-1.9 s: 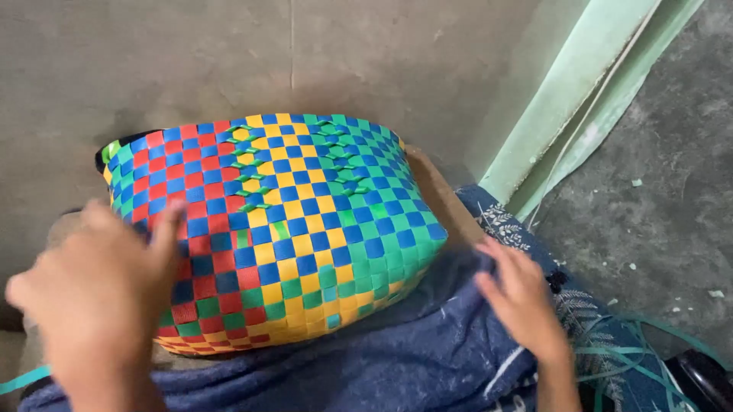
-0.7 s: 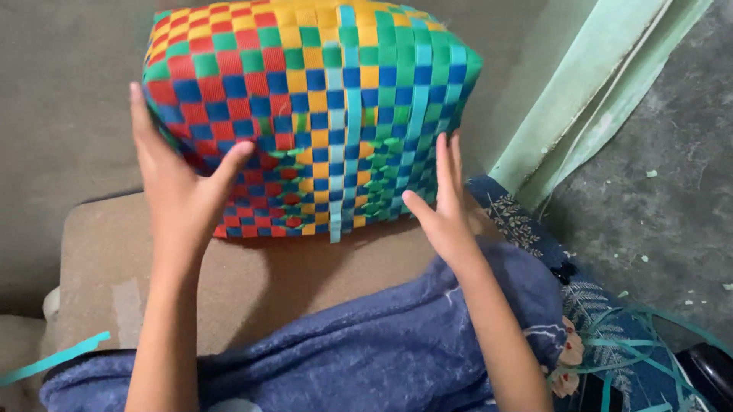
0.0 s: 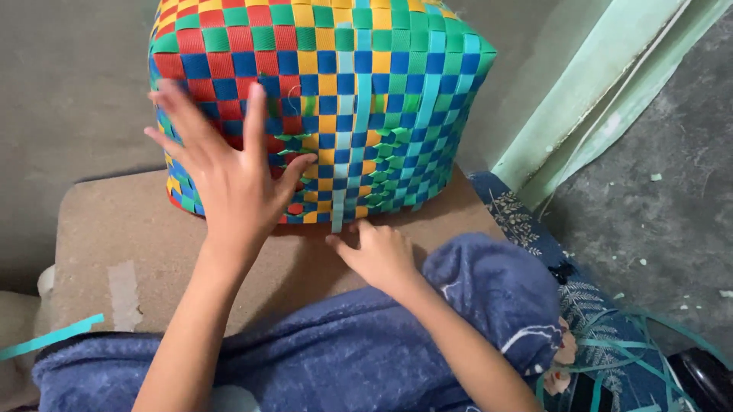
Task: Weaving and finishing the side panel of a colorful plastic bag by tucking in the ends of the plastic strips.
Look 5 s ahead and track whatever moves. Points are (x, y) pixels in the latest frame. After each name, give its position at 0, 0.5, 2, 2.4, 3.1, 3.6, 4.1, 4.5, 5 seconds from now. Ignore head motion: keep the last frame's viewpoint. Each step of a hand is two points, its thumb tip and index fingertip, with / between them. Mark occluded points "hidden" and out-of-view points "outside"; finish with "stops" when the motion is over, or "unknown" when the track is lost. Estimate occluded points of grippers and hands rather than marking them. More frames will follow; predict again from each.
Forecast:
pale blue plastic strip: (342, 143) (342, 143) (342, 143) (342, 143) (356, 194) hidden hidden hidden hidden
turquoise plastic strip: (363, 105) (355, 203) hidden hidden hidden hidden hidden hidden hidden
left hand: (316, 149)/(256, 86) (411, 111)/(418, 55) (389, 56)/(382, 38) (307, 52)/(367, 45) (370, 39)/(368, 11) (387, 58)/(370, 6) (396, 65)/(380, 17) (395, 63)/(378, 16) (395, 60)/(370, 15)
right hand: (328, 239)/(353, 234) (348, 219)/(360, 251) unknown

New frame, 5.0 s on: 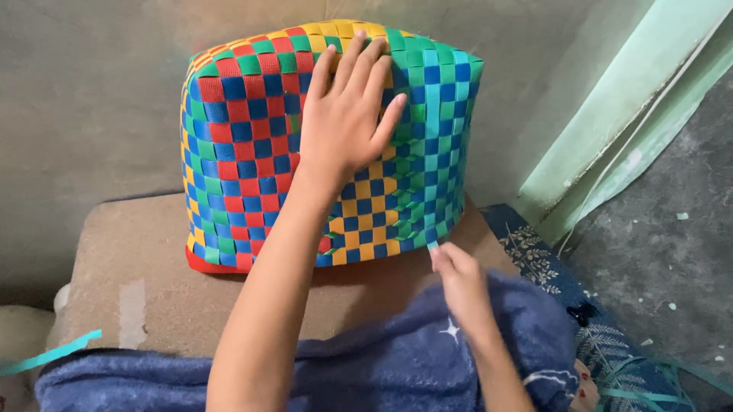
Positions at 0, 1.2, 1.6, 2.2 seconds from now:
turquoise plastic strip: (458, 124) (458, 124) (458, 124) (456, 144)
left hand: (409, 97)/(387, 55) (394, 86)/(387, 54) stops

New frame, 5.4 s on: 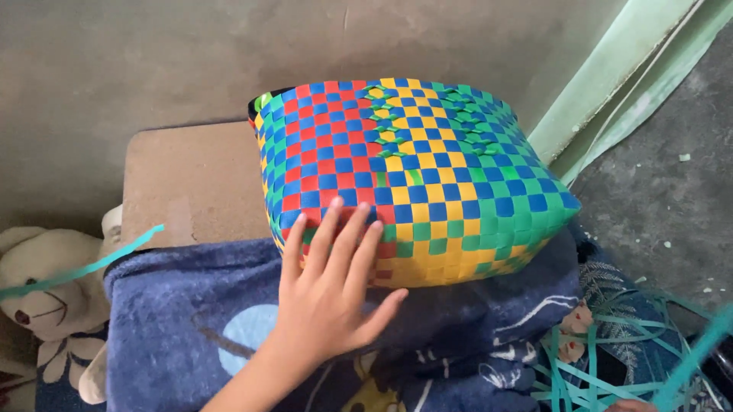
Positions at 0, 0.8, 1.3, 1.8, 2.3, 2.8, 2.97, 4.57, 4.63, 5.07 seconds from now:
multicolored woven plastic bag: (407, 183) (413, 188) (413, 188) (415, 193) (382, 188) (397, 194) (397, 196) (404, 181) (404, 181) (395, 188)
long turquoise plastic strip: hidden hidden hidden (492, 298) (434, 315) (389, 329) (399, 318) (467, 326) (439, 330) (399, 295)
left hand: (406, 291)/(378, 226) outside/(467, 343) (439, 337)/(473, 323) (458, 298)/(482, 257) (400, 213)/(363, 155) (344, 187)/(367, 143) (344, 192)/(360, 145) (453, 299)/(443, 251) (440, 273)/(424, 223) (265, 117)/(259, 168)

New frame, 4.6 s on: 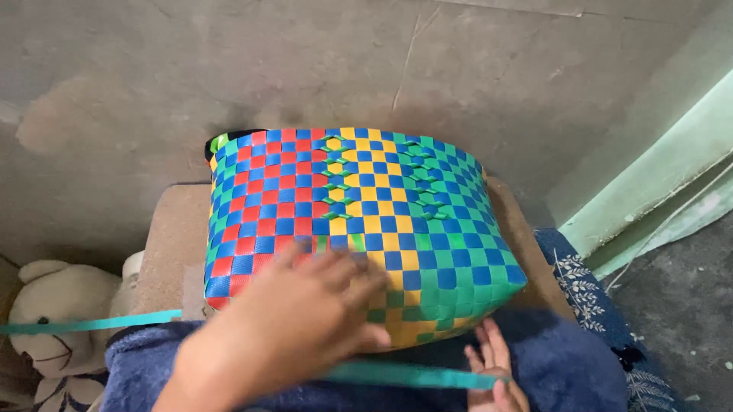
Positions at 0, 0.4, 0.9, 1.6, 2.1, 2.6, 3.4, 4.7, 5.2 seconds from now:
multicolored woven plastic bag: (361, 235) (358, 233) (352, 189) (360, 220) (354, 238) (354, 238) (343, 233) (350, 229) (349, 233)
long turquoise plastic strip: (401, 374) (363, 335) (367, 320) (471, 387) hidden hidden (413, 316) hidden (401, 351)
left hand: (386, 338)/(378, 279) (225, 158)/(222, 203) (219, 88)/(219, 95) (360, 365)/(416, 337) outside/(451, 395) (359, 354)/(393, 289) (335, 274)/(327, 266) (362, 236)/(335, 236) (362, 235)/(331, 234)
right hand: (502, 373)/(490, 329) (483, 338)/(467, 309) (491, 322)/(471, 341) (545, 340)/(558, 341) unknown

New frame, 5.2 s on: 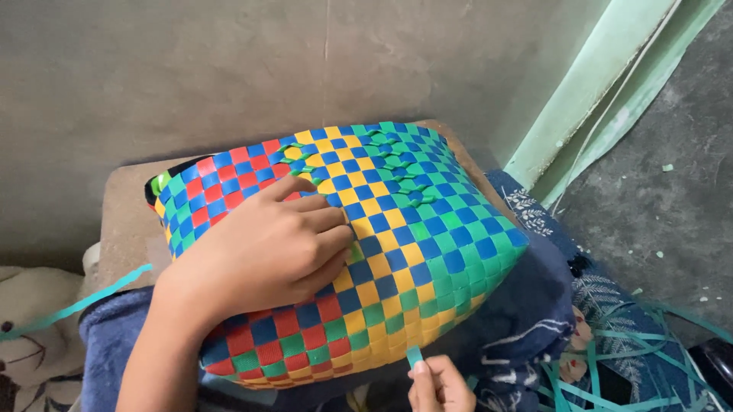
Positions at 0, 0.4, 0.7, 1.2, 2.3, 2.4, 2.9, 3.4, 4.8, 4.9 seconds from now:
multicolored woven plastic bag: (341, 250) (342, 252) (343, 253) (346, 247) (347, 246) (347, 249) (342, 247) (340, 247) (329, 239) (331, 241)
long turquoise plastic strip: (415, 358) (417, 361) (417, 360) (466, 395) (415, 390) (415, 394) (420, 344) (412, 370) (414, 334) (413, 333)
left hand: (353, 251)/(321, 253) (355, 251)/(330, 251) (353, 249)/(327, 250) (352, 265)/(353, 240) (352, 266)/(348, 244) (353, 271)/(355, 242) (354, 269)/(357, 236) (353, 267)/(355, 236) stops
right hand: (420, 362)/(411, 383) (424, 368)/(416, 389) (422, 369)/(409, 383) (419, 354)/(403, 369) (418, 349)/(396, 365) (419, 352)/(399, 365) (417, 343)/(423, 333) (435, 330)/(442, 331) (417, 351)/(415, 335) (416, 350)/(415, 332)

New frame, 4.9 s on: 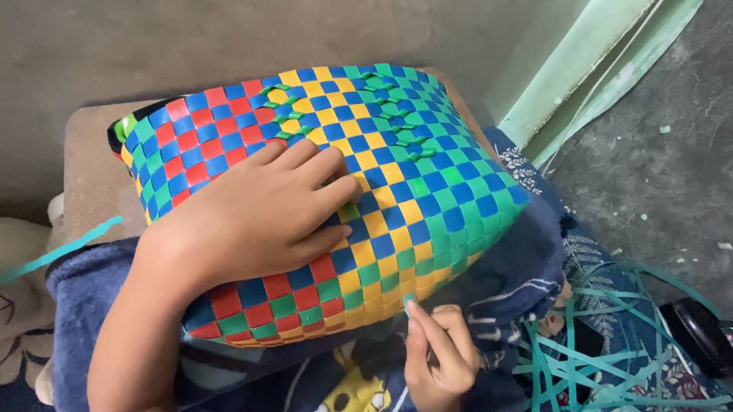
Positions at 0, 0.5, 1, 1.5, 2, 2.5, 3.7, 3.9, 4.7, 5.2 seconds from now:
multicolored woven plastic bag: (323, 204) (328, 213) (327, 219) (322, 213) (321, 209) (320, 209) (313, 203) (312, 207) (317, 204) (311, 199)
long turquoise plastic strip: (410, 302) (429, 319) (418, 321) (433, 308) (423, 307) (418, 295) (415, 284) (417, 285) (421, 286) hidden
left hand: (347, 231)/(346, 196) (349, 237)/(343, 205) (357, 237)/(347, 205) (359, 233)/(350, 200) (359, 232)/(348, 198) (355, 299)/(393, 197) (348, 299)/(390, 199) (350, 299)/(388, 199) (356, 293)/(395, 197) (357, 286)/(389, 192)
right hand: (413, 319)/(412, 301) (427, 327)/(439, 305) (412, 309)/(419, 323) (428, 311)/(430, 295) (420, 291)/(441, 322) (425, 275)/(447, 308) (425, 281)/(415, 302) (424, 278)/(413, 296) (391, 314)/(435, 275) (391, 305)/(431, 237)

